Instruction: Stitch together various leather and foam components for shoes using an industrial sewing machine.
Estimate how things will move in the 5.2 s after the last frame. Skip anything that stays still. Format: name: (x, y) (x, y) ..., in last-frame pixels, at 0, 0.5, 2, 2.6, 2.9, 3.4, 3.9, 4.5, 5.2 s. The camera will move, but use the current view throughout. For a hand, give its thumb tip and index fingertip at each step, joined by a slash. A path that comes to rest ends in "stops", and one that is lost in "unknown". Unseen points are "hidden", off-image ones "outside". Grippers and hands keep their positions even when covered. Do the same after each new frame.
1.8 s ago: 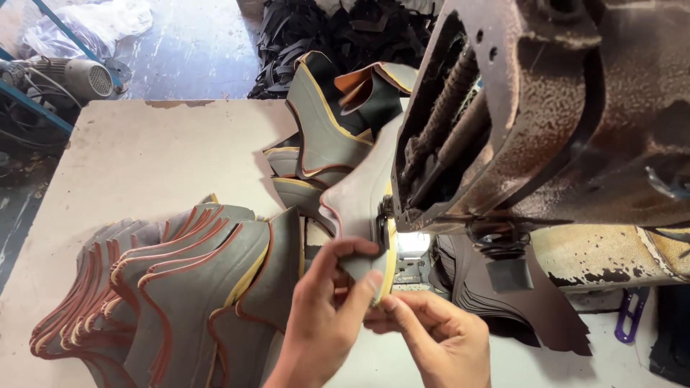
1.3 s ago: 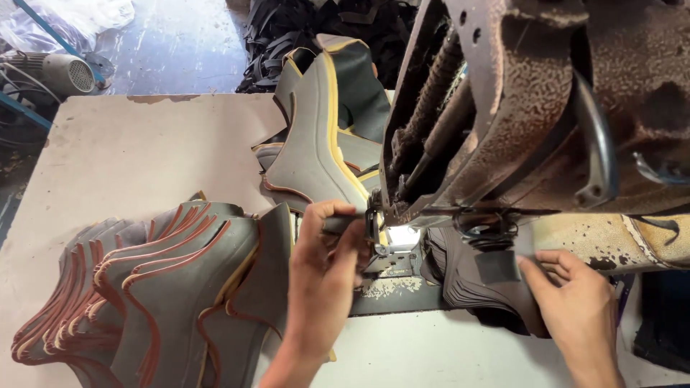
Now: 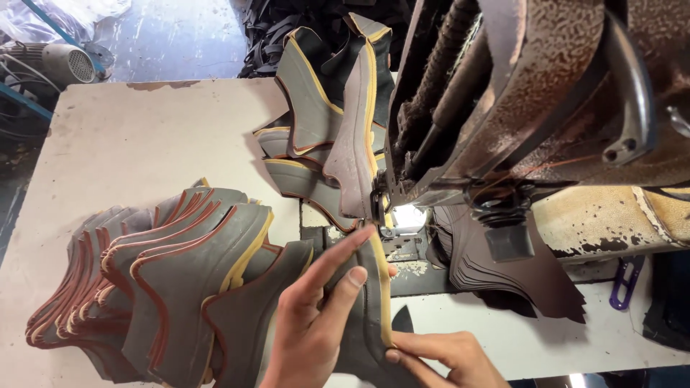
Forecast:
grey shoe upper with yellow trim: (361, 313) (363, 299) (355, 185) (351, 178) stops
grey shoe upper with yellow trim: (246, 318) (246, 318) (246, 318) (275, 288) (302, 289) (347, 319) (363, 307) (355, 283) (346, 194)
dark brown lining piece: (523, 269) (523, 269) (523, 269) (550, 249) (440, 273) hidden hidden hidden hidden
left hand: (362, 281)/(371, 235) (364, 242)/(366, 219) (370, 226)/(367, 210) (278, 299)/(245, 263) (294, 336)/(291, 300) (322, 289)/(314, 326) (365, 286)/(371, 244) (365, 249)/(360, 198) (358, 240)/(330, 184)
right hand: (400, 365)/(385, 344) (383, 345)/(376, 343) (432, 267)/(424, 250) (575, 242)/(586, 235) (469, 300)/(462, 290) (399, 348)/(386, 325) (379, 359)/(374, 354) (392, 321)/(381, 316) (394, 288)/(390, 272)

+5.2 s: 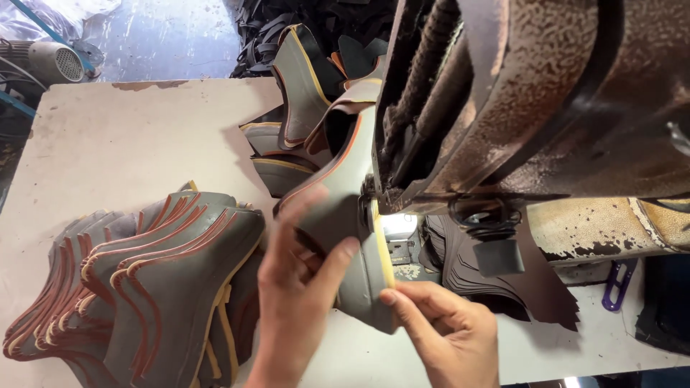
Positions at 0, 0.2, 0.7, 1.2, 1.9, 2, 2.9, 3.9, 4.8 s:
grey shoe upper with yellow trim: (340, 210) (342, 190) (318, 152) (331, 151) stops
grey shoe upper with yellow trim: (181, 291) (181, 291) (181, 291) (183, 296) (240, 316) (291, 324) (346, 326) (345, 225) (327, 188)
dark brown lining piece: (523, 280) (523, 280) (523, 280) (552, 259) (421, 313) (364, 323) hidden hidden hidden
left hand: (352, 256)/(323, 198) (357, 285)/(354, 233) (353, 221)/(344, 205) (208, 295)/(170, 266) (239, 328)/(243, 338) (280, 339)/(294, 327) (350, 291)/(359, 257) (351, 247)/(331, 193) (349, 228)/(339, 206)
right hand: (390, 305)/(386, 288) (377, 303)/(369, 302) (517, 253)/(532, 220) (574, 256)/(592, 252) (433, 327)/(430, 328) (386, 342)/(376, 340) (370, 373)/(365, 370) (401, 302)/(395, 291) (512, 258)/(538, 239)

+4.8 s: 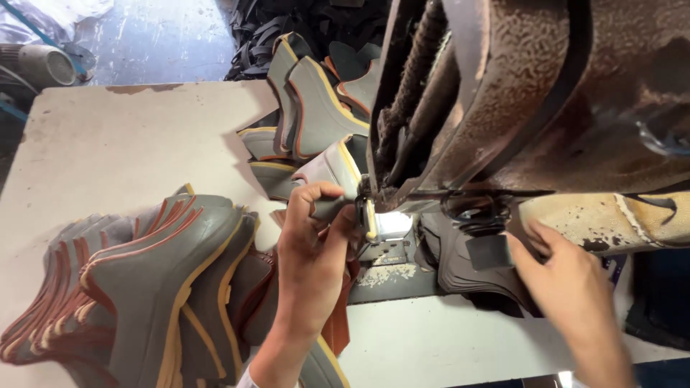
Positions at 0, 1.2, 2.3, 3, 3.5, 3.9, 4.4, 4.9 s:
grey shoe upper with yellow trim: (334, 178) (352, 76) stops
grey shoe upper with yellow trim: (307, 350) (328, 309) (351, 304) (343, 261) (340, 199) (343, 177) (312, 125) (350, 157)
grey shoe upper with orange backing: (340, 302) (340, 302) (340, 302) (340, 302) (340, 302) (340, 302) (340, 302) (317, 293)
dark brown lining piece: (512, 269) (350, 266) hidden hidden hidden hidden hidden hidden
dark brown lining piece: hidden (509, 265) (509, 265) (509, 265) (509, 265) (509, 265) (502, 272) (450, 268)
left hand: (355, 216)/(345, 195) (335, 306)/(311, 291) (351, 284)/(361, 244) (364, 290)/(356, 209) (352, 228)/(319, 169) (357, 259)/(357, 221) (357, 211)/(344, 180) (304, 317)/(303, 273)
right hand: (510, 246)/(534, 228) (365, 344)/(353, 337) (369, 360)/(366, 359) (390, 301)/(381, 301) (396, 287)/(389, 278) (373, 280)/(366, 281) (498, 248)/(532, 221) (482, 277)/(479, 283)

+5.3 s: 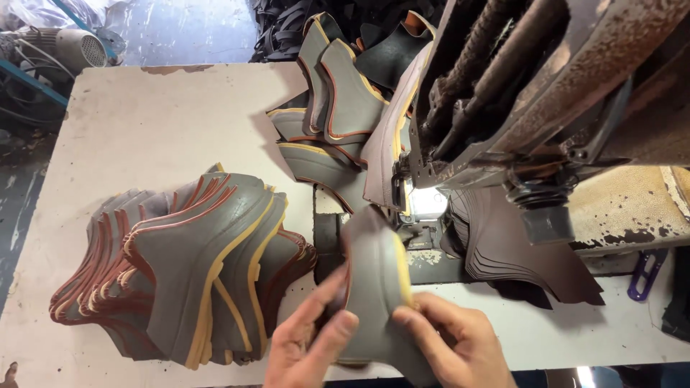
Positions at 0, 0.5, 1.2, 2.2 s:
grey shoe upper with orange backing: (375, 296) (382, 306) (377, 283) (371, 162)
dark brown lining piece: (372, 216) (416, 320) hidden hidden
left hand: (349, 327)/(354, 275) (383, 282)/(404, 229) (381, 218)/(385, 205) (381, 260)/(376, 211)
right hand: (404, 322)/(393, 323) (404, 362)/(390, 344) (404, 325)/(398, 318) (398, 282)/(397, 285)

